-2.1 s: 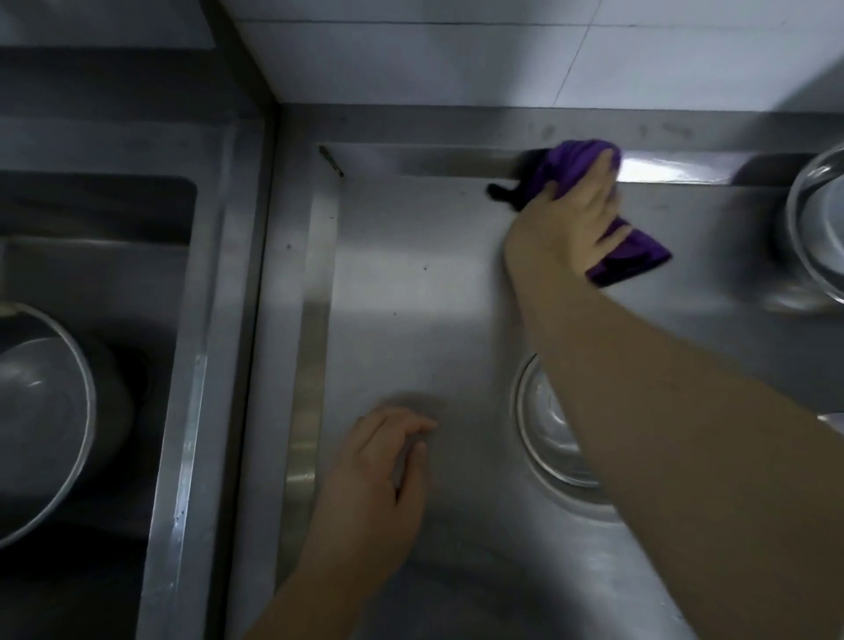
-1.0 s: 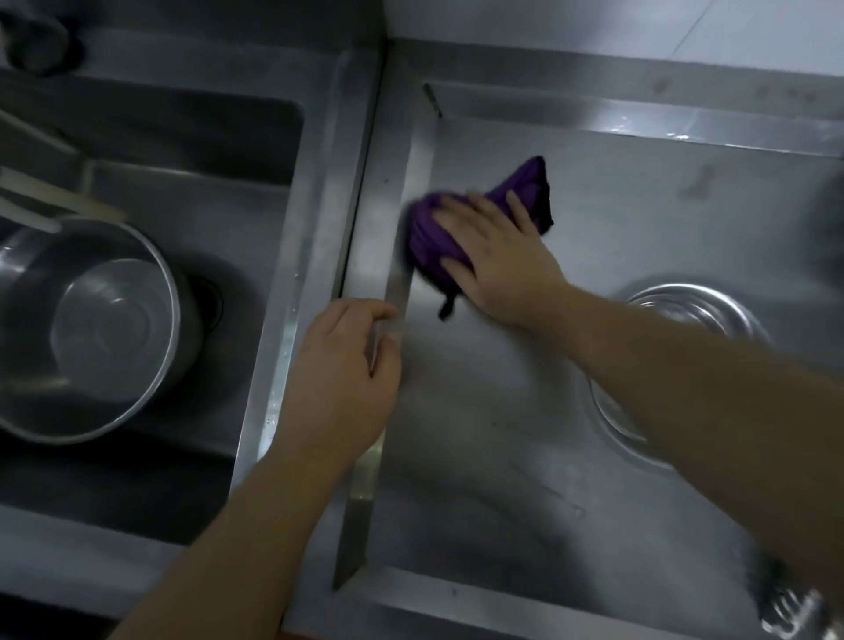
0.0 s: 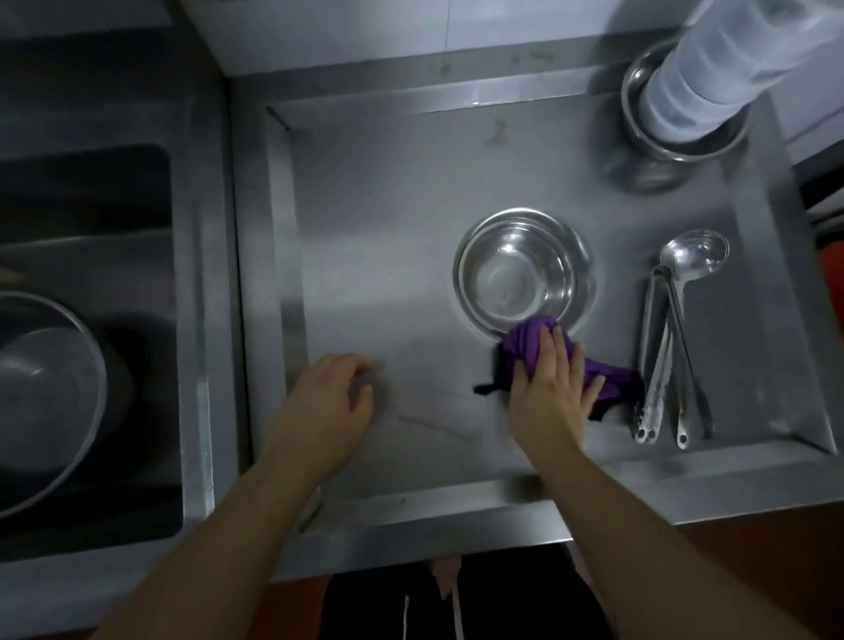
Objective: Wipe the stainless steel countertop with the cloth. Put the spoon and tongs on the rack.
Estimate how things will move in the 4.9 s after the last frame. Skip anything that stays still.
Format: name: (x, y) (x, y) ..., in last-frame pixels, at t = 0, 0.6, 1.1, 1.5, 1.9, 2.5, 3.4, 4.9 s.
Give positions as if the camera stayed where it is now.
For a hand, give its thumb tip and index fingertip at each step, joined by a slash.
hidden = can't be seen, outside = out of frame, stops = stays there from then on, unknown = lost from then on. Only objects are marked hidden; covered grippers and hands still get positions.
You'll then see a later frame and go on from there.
purple cloth: (554, 367) (404, 448) (415, 451) (477, 452) (568, 489) outside hidden outside
left hand: (366, 384)/(367, 368) (333, 454)/(340, 422) (382, 497)/(377, 446) (395, 471)/(409, 467) (471, 509)/(514, 502) unknown
right hand: (522, 368)/(546, 332) (393, 484)/(367, 428) (471, 484)/(464, 451) (560, 494)/(565, 470) (798, 466)/(815, 469) unknown

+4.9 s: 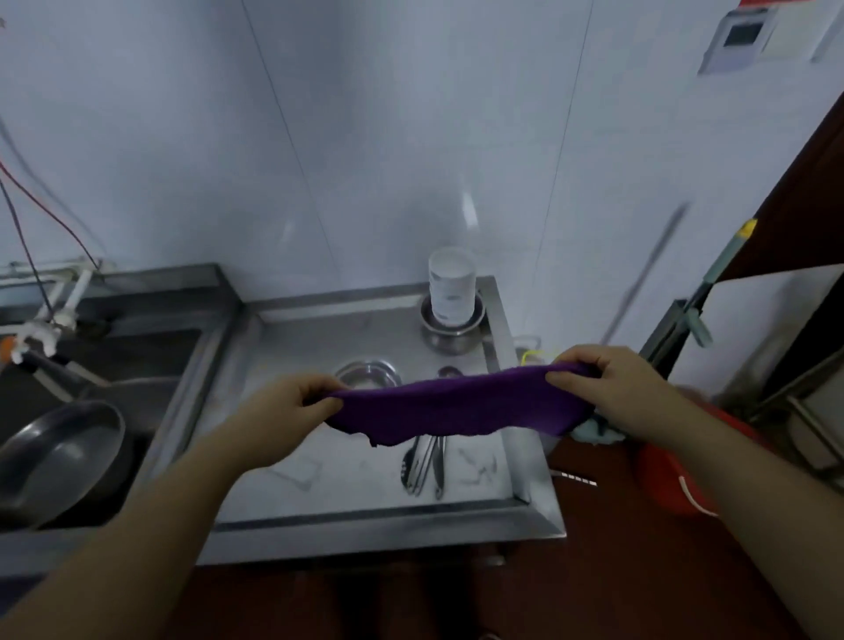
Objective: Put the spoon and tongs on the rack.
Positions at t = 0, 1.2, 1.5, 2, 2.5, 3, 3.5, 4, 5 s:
purple cloth: (455, 404) (463, 536) (459, 539) (457, 534) stops
steel serving tongs: (425, 459) (425, 459) (425, 459) (425, 459) (425, 459) (425, 459) (434, 448) (423, 444) (356, 456)
steel ladle spoon: (431, 441) (431, 441) (431, 441) (431, 441) (431, 441) (431, 441) (431, 441) (431, 441) (459, 426)
left hand: (337, 401)/(355, 405) (388, 511)/(388, 512) (397, 515)/(399, 515) (396, 532)/(395, 512) (387, 504)/(386, 486) (424, 436)/(408, 430) (452, 429)/(423, 419) (436, 424)/(417, 419) (362, 434)/(350, 426)
right hand: (550, 378)/(548, 379) (524, 500)/(536, 492) (523, 515)/(519, 509) (521, 520)/(516, 499) (512, 495)/(508, 478) (481, 445)/(485, 439) (466, 436)/(468, 439) (467, 438)/(466, 444) (444, 433)/(451, 440)

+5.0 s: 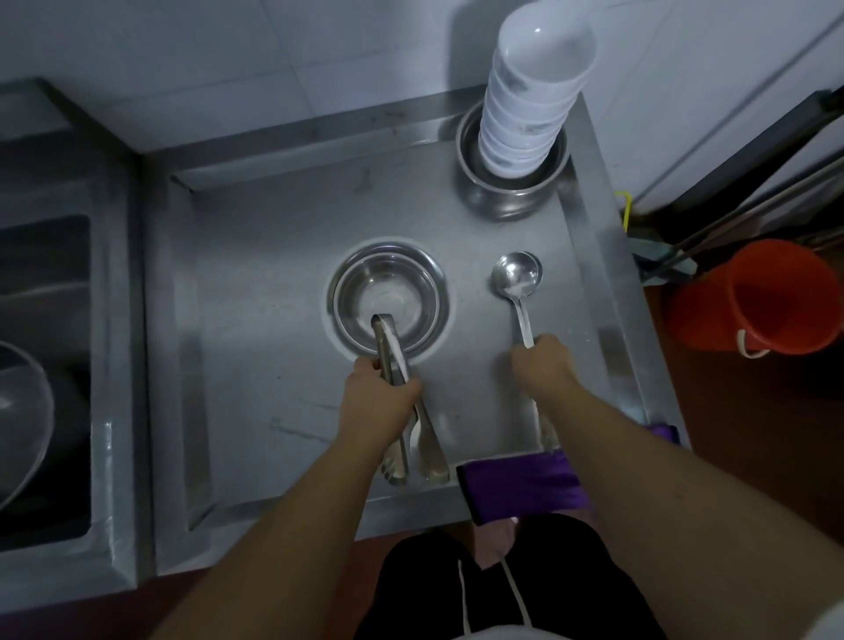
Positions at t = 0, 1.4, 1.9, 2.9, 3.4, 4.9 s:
steel serving tongs: (402, 399) outside outside hidden hidden outside
steel ladle spoon: (525, 323) (534, 404) outside hidden hidden hidden
left hand: (414, 381)/(391, 368) outside outside unknown
right hand: (523, 352)/(529, 355) (600, 426)/(637, 451) outside outside unknown

